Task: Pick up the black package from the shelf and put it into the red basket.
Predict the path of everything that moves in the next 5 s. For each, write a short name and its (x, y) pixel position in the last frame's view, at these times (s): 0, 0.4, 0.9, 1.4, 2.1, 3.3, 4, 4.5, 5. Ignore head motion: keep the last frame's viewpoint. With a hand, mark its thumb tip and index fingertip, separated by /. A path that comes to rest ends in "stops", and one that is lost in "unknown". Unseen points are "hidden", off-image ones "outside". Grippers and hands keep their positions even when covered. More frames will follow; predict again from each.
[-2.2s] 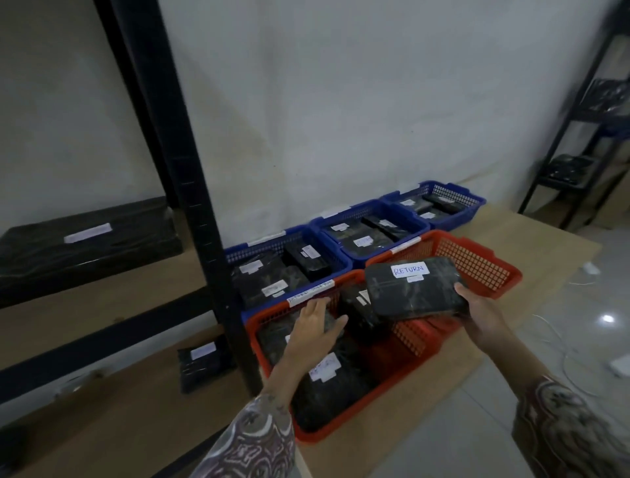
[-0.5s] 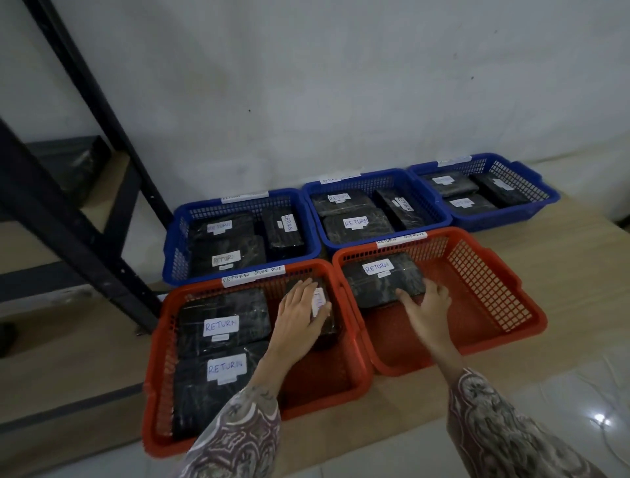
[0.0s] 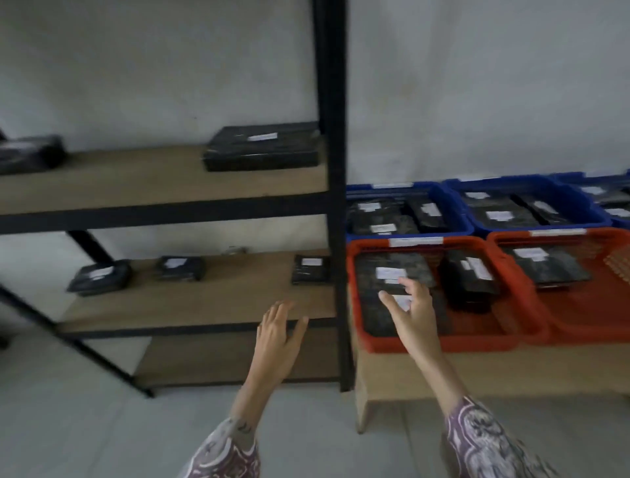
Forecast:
narrow black box package with RETURN label: (180, 267) (180, 267) (180, 267) (176, 269) (173, 270) (236, 315) (606, 312) outside outside
left hand: (304, 315)/(294, 297) (151, 328)/(144, 321) (140, 294)/(137, 292) (153, 274)/(150, 273) (153, 282)/(148, 279) (152, 325)/(153, 313) (458, 307)/(437, 286) (548, 276)/(527, 261) (552, 275)/(516, 265)
right hand: (381, 294)/(392, 281) (215, 309)/(231, 293) (183, 291)/(197, 290) (183, 267)/(197, 272) (189, 274)/(200, 264) (258, 315)/(265, 309) outside outside outside

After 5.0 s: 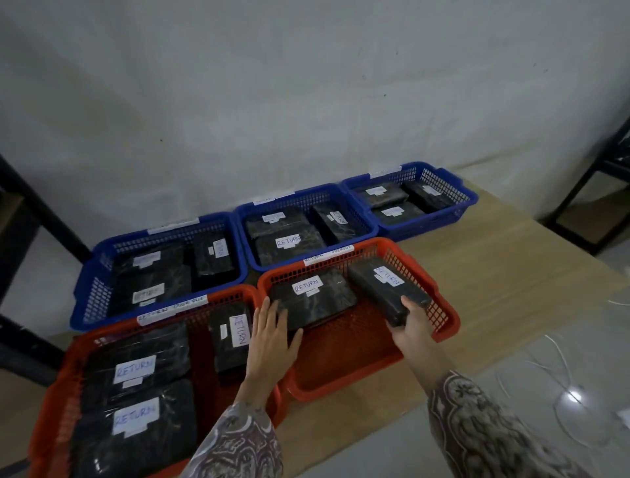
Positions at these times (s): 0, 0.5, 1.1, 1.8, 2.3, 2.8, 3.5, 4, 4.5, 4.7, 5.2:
left hand: (302, 326)/(284, 312) (294, 328)/(285, 314) (279, 348)/(266, 325) outside outside outside outside outside outside outside outside
right hand: (396, 296)/(404, 303) (384, 307)/(391, 310) (342, 332)/(346, 321) outside outside outside outside outside outside outside outside

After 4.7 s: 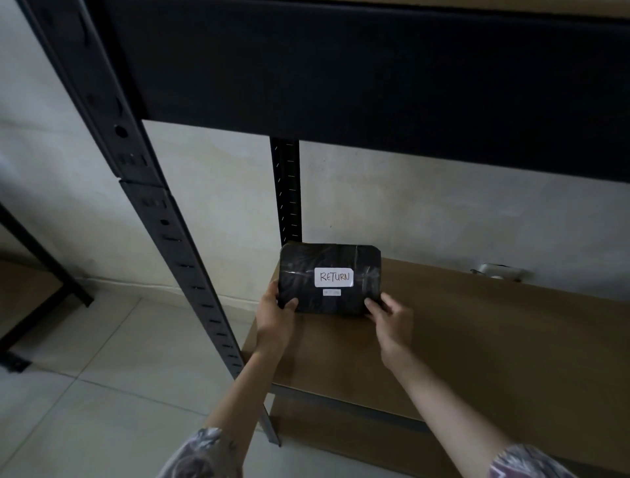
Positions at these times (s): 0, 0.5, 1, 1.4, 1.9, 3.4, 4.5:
rounded black package with RETURN label: (330, 279) (357, 293) outside hidden hidden hidden hidden
left hand: (294, 301)/(290, 282) (315, 313)/(310, 300) outside/(505, 442) unknown
right hand: (363, 301)/(379, 296) (399, 309)/(403, 309) outside unknown

